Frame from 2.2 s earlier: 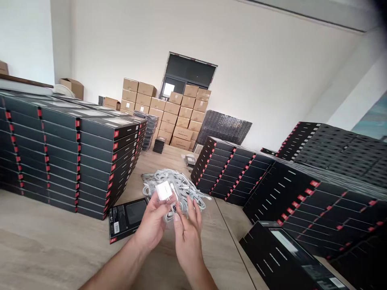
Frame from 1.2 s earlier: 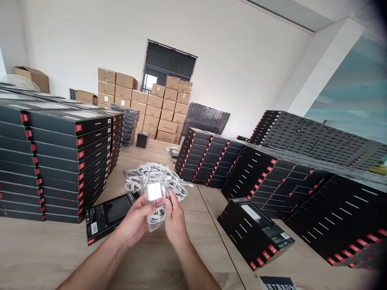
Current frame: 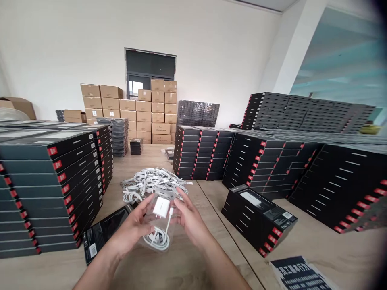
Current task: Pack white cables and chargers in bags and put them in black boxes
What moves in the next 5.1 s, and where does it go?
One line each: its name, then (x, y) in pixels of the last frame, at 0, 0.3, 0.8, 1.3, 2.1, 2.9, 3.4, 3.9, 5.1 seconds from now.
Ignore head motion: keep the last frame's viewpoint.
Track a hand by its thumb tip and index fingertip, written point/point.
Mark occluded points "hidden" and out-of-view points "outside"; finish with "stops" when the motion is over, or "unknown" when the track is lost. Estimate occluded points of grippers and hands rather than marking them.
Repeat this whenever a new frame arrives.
clear plastic tray with white charger and cable: (160, 219) (167, 219) (172, 195) (164, 197) (175, 197) (169, 221) (166, 219) (162, 229) (154, 230)
black windowed retail box: (105, 234) (105, 234) (118, 233) (121, 224) (164, 217) (167, 220) (165, 228) (159, 241) (150, 243)
left hand: (157, 226)/(156, 193) (143, 213)/(143, 191) (142, 233)/(144, 208) (145, 216)/(142, 186) (174, 230)/(153, 189) (163, 216)/(165, 196) (161, 210)/(155, 196) (161, 210)/(158, 198) (157, 210)/(156, 200)
right hand: (175, 199)/(175, 189) (180, 198)/(178, 191) (189, 194)/(190, 185) (180, 197)/(183, 184) (183, 193)/(179, 187) (185, 189)/(180, 184) (177, 198)/(176, 194) (174, 201)/(174, 203) (167, 218)/(161, 203)

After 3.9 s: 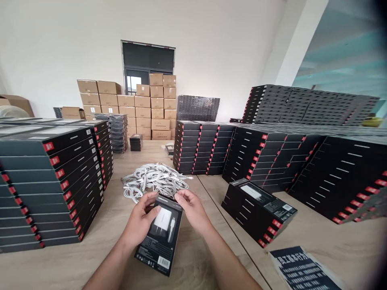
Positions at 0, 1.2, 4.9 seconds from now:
clear plastic tray with white charger and cable: (163, 222) (155, 224) hidden
black windowed retail box: (160, 234) (151, 237) hidden
black windowed retail box: (264, 198) (264, 198) (257, 192)
left hand: (161, 204)/(159, 193) (158, 204)/(156, 195) (162, 206)/(157, 215)
right hand: (174, 195)/(175, 197) (167, 211)/(161, 197) (263, 195)/(263, 177)

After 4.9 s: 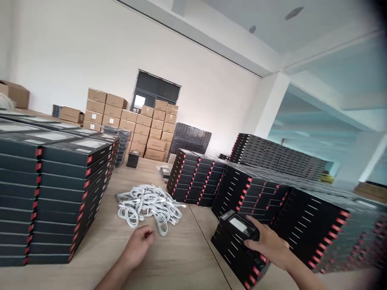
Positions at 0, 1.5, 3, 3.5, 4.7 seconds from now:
black windowed retail box: (243, 228) (145, 244) (103, 252) stops
clear plastic tray with white charger: hidden hidden (149, 276) (146, 284) (146, 284)
coiled white cable: hidden hidden (157, 228) (150, 234) (154, 234)
left hand: (159, 231)/(152, 240) (148, 259)/(167, 224) (153, 254)/(152, 251) (157, 225)/(157, 232) (158, 237)/(153, 235)
right hand: (246, 232)/(246, 214) (164, 244)/(159, 222) (163, 228)/(163, 223) (160, 225)/(159, 221) (167, 224)/(162, 226)

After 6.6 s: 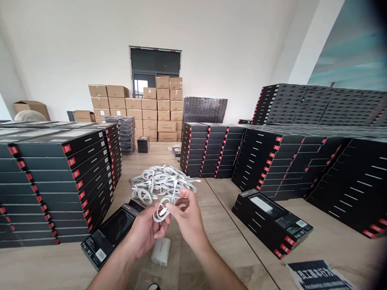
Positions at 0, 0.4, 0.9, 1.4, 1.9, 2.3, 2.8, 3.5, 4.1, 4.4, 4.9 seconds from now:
clear plastic tray with white charger: (160, 261) (160, 261) (164, 261) (189, 275) (169, 207) (160, 200) (160, 201) (155, 212) (154, 210) (155, 210) (160, 213)
coiled white cable: (163, 209) (173, 219) (203, 208) (199, 205) (188, 206) (170, 209) (167, 213) (159, 224) (160, 222) (163, 221) (166, 225)
left hand: (162, 200)/(166, 210) (175, 210)/(177, 220) (156, 274)/(148, 258) (164, 282)/(168, 268) (166, 215)/(160, 200) (162, 205)/(157, 200) (165, 205)/(161, 201) (155, 207)/(156, 192) (154, 204)/(150, 187) (156, 205)/(151, 187) (161, 209)/(157, 192)
right hand: (169, 204)/(176, 192) (175, 196)/(168, 196) (208, 184)/(204, 198) (205, 187)/(199, 193) (199, 188)/(187, 191) (173, 200)/(170, 189) (170, 205)/(167, 195) (166, 216)/(163, 208) (169, 203)/(168, 200) (174, 200)/(179, 197) (171, 202)/(170, 196)

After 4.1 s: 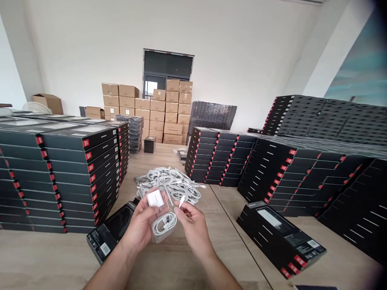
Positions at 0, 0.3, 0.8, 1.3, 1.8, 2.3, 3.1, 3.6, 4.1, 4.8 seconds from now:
black windowed retail box: (112, 230) (112, 230) (112, 230) (112, 230) (112, 230) (112, 230) (112, 230) (112, 230) (119, 227) (147, 220)
clear plastic tray with white charger: (160, 212) (161, 212) (166, 215) (166, 218) (163, 221) (159, 220) (158, 217) (164, 230) (181, 210) (185, 193)
coiled white cable: (164, 224) (167, 223) (170, 228) (170, 232) (166, 238) (162, 235) (161, 231) (163, 248) (173, 219) (172, 196)
left hand: (160, 206)/(157, 188) (162, 206)/(157, 189) (167, 211)/(164, 194) (169, 215)/(166, 195) (168, 216)/(165, 201) (161, 214)/(160, 200) (157, 213)/(158, 195) (162, 221)/(167, 207) (144, 217)/(137, 203) (155, 228)/(162, 193)
right hand: (175, 207)/(173, 203) (180, 204)/(185, 202) (177, 205)/(176, 200) (176, 207)/(170, 198) (174, 216)/(168, 203) (173, 223)/(167, 198) (168, 223)/(172, 196) (181, 205)/(178, 194) (196, 198)/(195, 195) (200, 197)/(203, 187)

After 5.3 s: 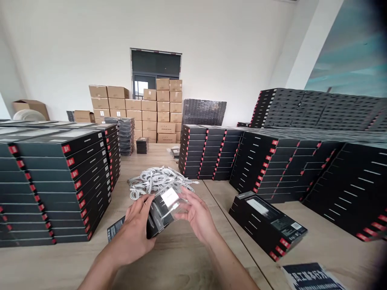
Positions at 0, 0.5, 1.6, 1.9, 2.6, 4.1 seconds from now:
black windowed retail box: (140, 224) (163, 216) (163, 224) stops
clear plastic tray with white charger: (166, 205) (175, 196) (166, 225) (165, 225) (165, 226) (164, 219)
coiled white cable: (157, 216) (167, 211) (167, 232) (166, 233) hidden hidden
left hand: (150, 233)/(156, 195) (167, 233)/(156, 187) (157, 213)/(158, 200) (158, 214)/(159, 203) (156, 214)/(155, 201) (155, 211)/(158, 195)
right hand: (188, 193)/(183, 185) (183, 199)/(179, 194) (186, 199)/(185, 198) (187, 202)/(187, 196) (178, 208)/(173, 211) (178, 203)/(176, 200)

